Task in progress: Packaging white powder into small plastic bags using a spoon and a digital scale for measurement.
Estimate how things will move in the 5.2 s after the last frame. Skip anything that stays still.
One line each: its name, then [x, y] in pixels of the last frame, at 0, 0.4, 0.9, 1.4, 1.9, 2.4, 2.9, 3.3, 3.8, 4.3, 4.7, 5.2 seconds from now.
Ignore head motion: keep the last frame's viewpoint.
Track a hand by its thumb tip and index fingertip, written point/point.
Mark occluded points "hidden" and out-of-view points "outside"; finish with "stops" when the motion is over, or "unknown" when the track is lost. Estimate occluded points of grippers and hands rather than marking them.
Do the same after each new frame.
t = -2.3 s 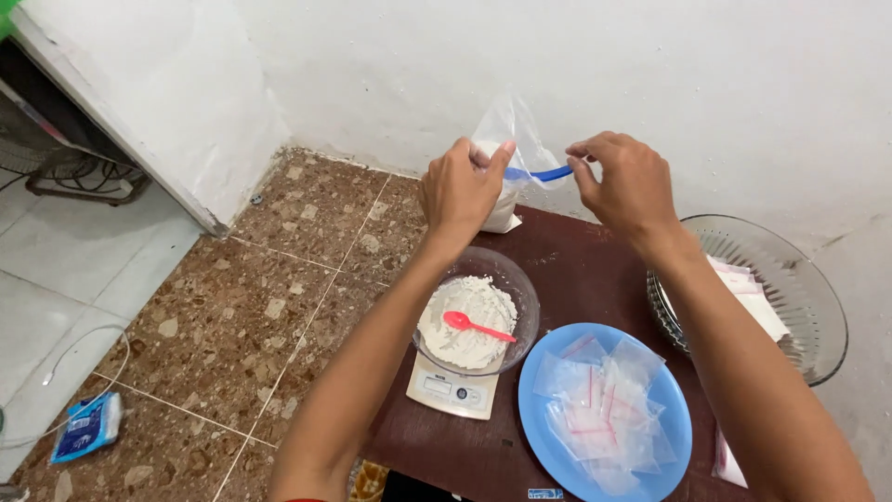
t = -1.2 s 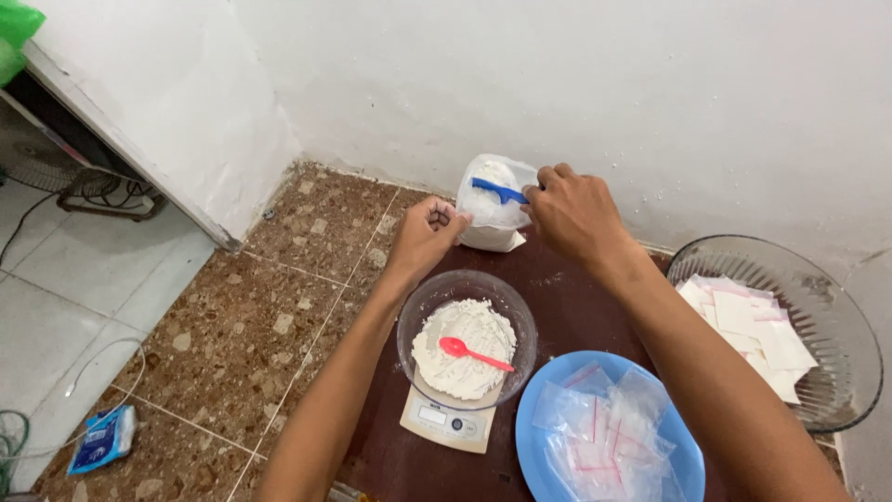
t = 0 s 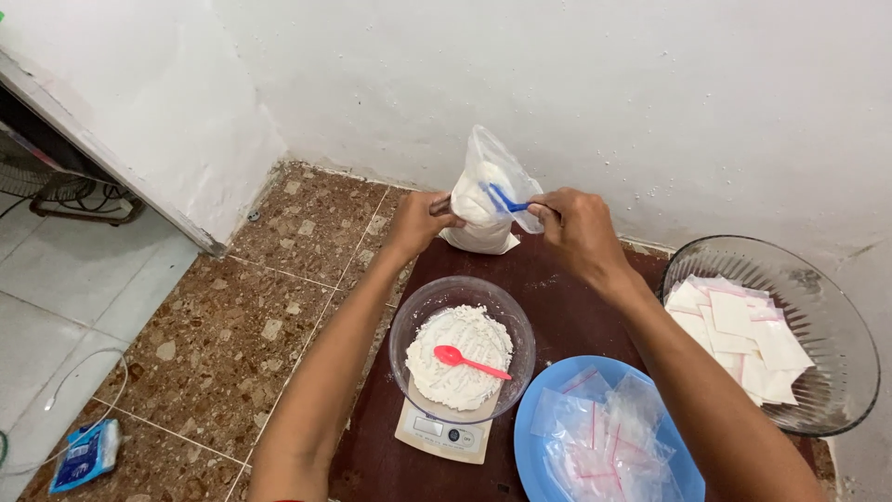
large blue plastic spoon: [516, 206] [525, 207] [545, 203] [557, 201] [554, 205] [558, 211] [559, 269] [520, 339] [499, 340] [503, 337] [524, 314] [538, 196]
left hand: [463, 230]/[457, 200] [457, 214]/[463, 204] [485, 171]/[470, 191] [478, 196]/[467, 203] [476, 200]/[467, 202] [465, 205]/[461, 208] [449, 208]/[447, 217] [451, 209]/[453, 223] [451, 209]/[452, 225] [450, 211]/[452, 219] stops
right hand: [533, 206]/[527, 206] [548, 207]/[540, 208] [578, 208]/[566, 203] [592, 208]/[580, 200] [598, 212]/[585, 202] [607, 220]/[593, 209] [618, 284]/[604, 270] [567, 357]/[552, 341] [569, 374]/[519, 369] [561, 368]/[523, 366] [575, 358]/[563, 333] [585, 232]/[577, 214]

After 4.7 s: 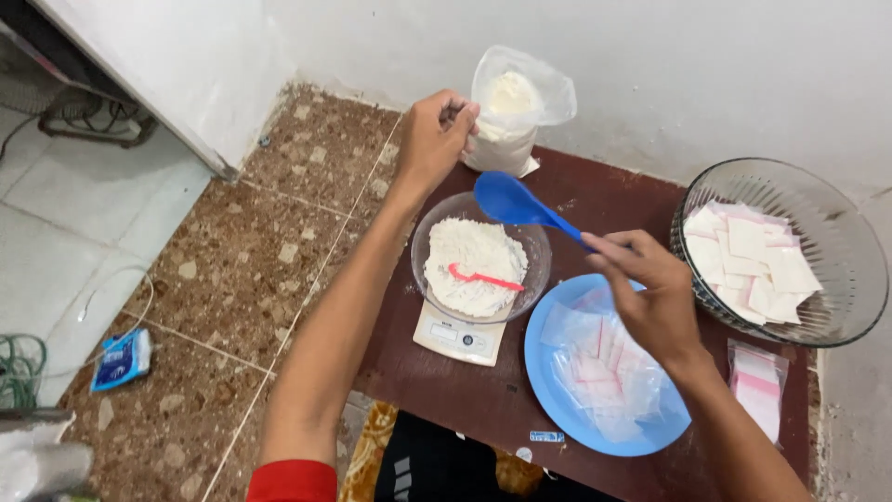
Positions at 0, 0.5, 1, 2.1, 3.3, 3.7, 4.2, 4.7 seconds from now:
large blue plastic spoon: [546, 216] [571, 90] [537, 96] [541, 114] [579, 172] [570, 236] [552, 240] [497, 268]
right hand: [594, 259]/[584, 233] [616, 130]/[610, 109] [558, 144]/[543, 128] [574, 118]/[568, 109] [647, 193]/[634, 176] [634, 261]/[621, 245] [602, 272]/[593, 253] [536, 309]/[521, 289]

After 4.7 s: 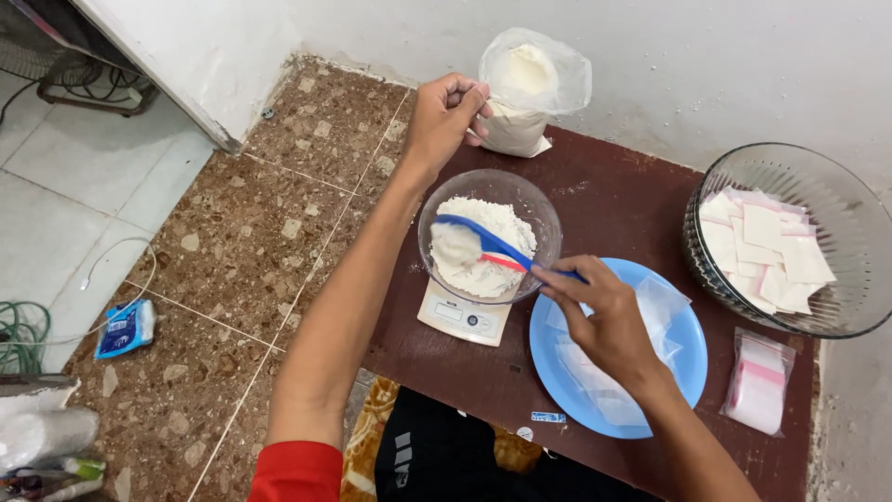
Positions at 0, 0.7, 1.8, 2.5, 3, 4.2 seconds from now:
large blue plastic spoon: [507, 248] [596, 175] [552, 73] [556, 85] [586, 94] [543, 215]
left hand: [485, 90]/[488, 99] [490, 91]/[493, 99] [488, 82]/[491, 91] [497, 84]/[500, 94] stops
right hand: [545, 291]/[531, 271] [653, 224]/[652, 200] [557, 98]/[556, 104] [594, 91]/[586, 86] [632, 103]/[620, 97] [590, 235]/[581, 222]

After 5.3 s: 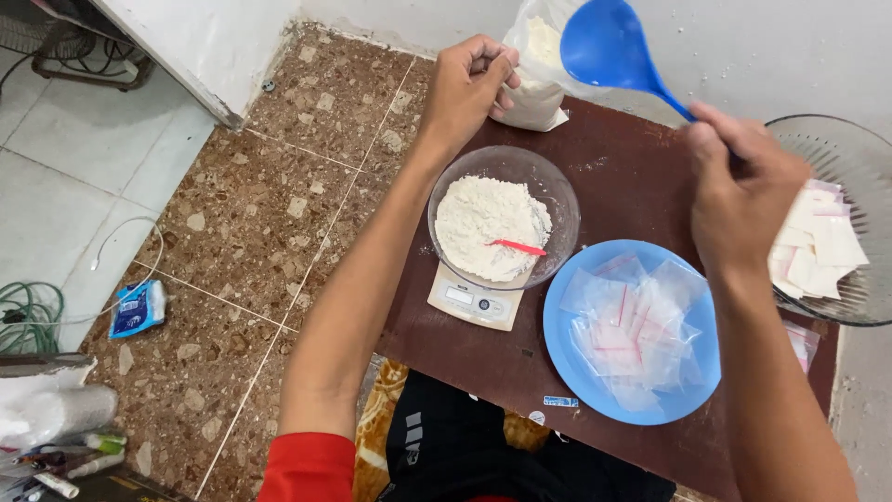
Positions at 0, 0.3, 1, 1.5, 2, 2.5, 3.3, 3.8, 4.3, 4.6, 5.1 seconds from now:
large blue plastic spoon: [645, 77] [571, 61] [591, 62] [623, 67] [589, 164] [559, 200] [617, 143] [597, 48] [563, 61] [575, 68] [575, 68]
large plastic bag of white powder: [538, 70] [543, 66] [551, 64] [554, 65] [554, 57] [550, 64] [549, 58] [542, 63] [541, 62] [548, 64] [553, 92]
left hand: [513, 58]/[516, 67] [514, 60]/[518, 69] [520, 55]/[520, 70] [527, 57]/[530, 68] [516, 56]/[522, 63] [514, 53]/[516, 68] [509, 55]/[513, 66] [510, 47]/[513, 58] [519, 47]/[522, 56] [508, 72]/[509, 80] [556, 239]/[565, 228]
right hand: [702, 130]/[691, 105] [581, 89]/[575, 77] [645, 72]/[633, 65] [690, 83]/[674, 76] [659, 192]/[646, 177] [597, 241]/[581, 228] [667, 198]/[669, 173] [619, 82]/[612, 73] [577, 74]/[579, 74] [663, 83]/[665, 55] [660, 298]/[659, 280]

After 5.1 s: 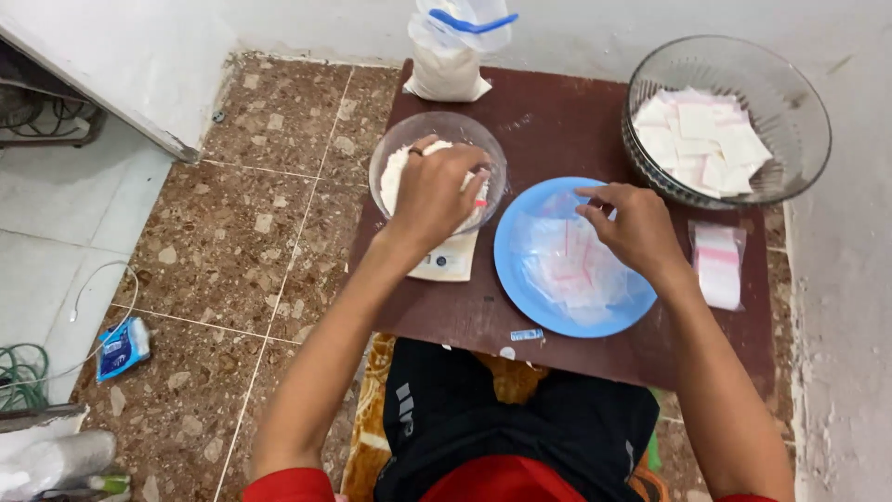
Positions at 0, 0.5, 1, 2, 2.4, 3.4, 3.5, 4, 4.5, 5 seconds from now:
small clear zip bag: hidden hidden [587, 279] [579, 267] [566, 272] [564, 260] [563, 263] [568, 270] [567, 268] [566, 262]
left hand: [482, 176]/[488, 164] [555, 292]/[561, 270] [550, 282]/[552, 279] [567, 262]/[563, 242] [566, 276]/[561, 263] [551, 261]/[543, 266] [561, 264]/[553, 254] [589, 296]/[576, 233] [589, 284]/[568, 233] [583, 276]/[565, 231]
right hand: [586, 212]/[582, 197] [592, 298]/[590, 279] [597, 300]/[597, 276] [594, 266]/[598, 264] [559, 266]/[561, 263] [574, 258]/[581, 260] [581, 257]/[587, 248] [581, 259]/[577, 251] [579, 253]/[578, 242] [582, 251]/[588, 235]

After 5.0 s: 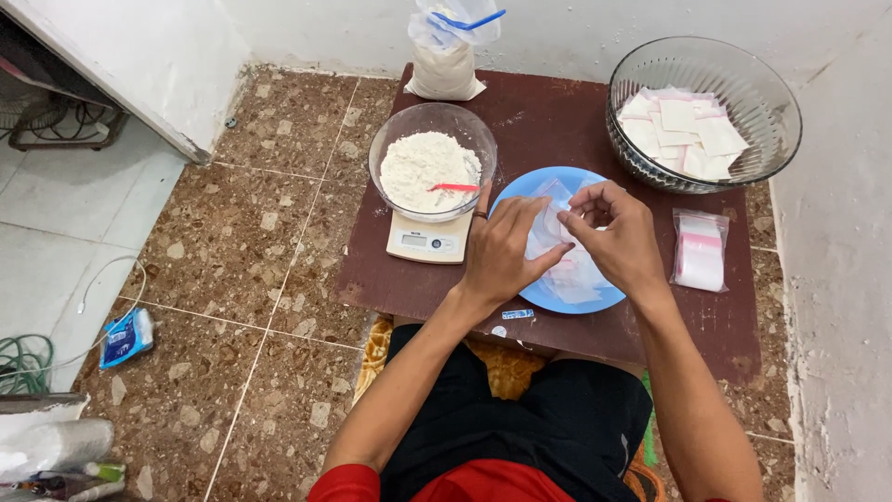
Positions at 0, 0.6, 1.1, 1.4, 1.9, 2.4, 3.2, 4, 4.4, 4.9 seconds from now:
small red plastic spoon: [449, 187] [449, 187] [449, 187] [449, 187] [449, 187] [449, 187] [449, 187] [444, 187] [434, 169] [443, 165]
small clear zip bag: [551, 229] [536, 222] [505, 198] [501, 198] [506, 199] [503, 189] [392, 155] [371, 141] stops
left hand: [567, 242]/[548, 198] [553, 226]/[538, 195] [528, 213]/[507, 167] [498, 217]/[490, 173] [522, 227]/[490, 153] [520, 204]/[490, 160] [417, 168]/[381, 128] [395, 157]/[362, 120] [396, 160]/[361, 123] [392, 161]/[359, 126]
right hand: [566, 219]/[571, 204] [543, 220]/[543, 211] [513, 201]/[512, 185] [523, 202]/[520, 192] [536, 202]/[531, 187] [513, 197]/[503, 181] [463, 182]/[463, 172] [461, 188]/[460, 179] [463, 177]/[463, 169] [463, 166]/[463, 166]

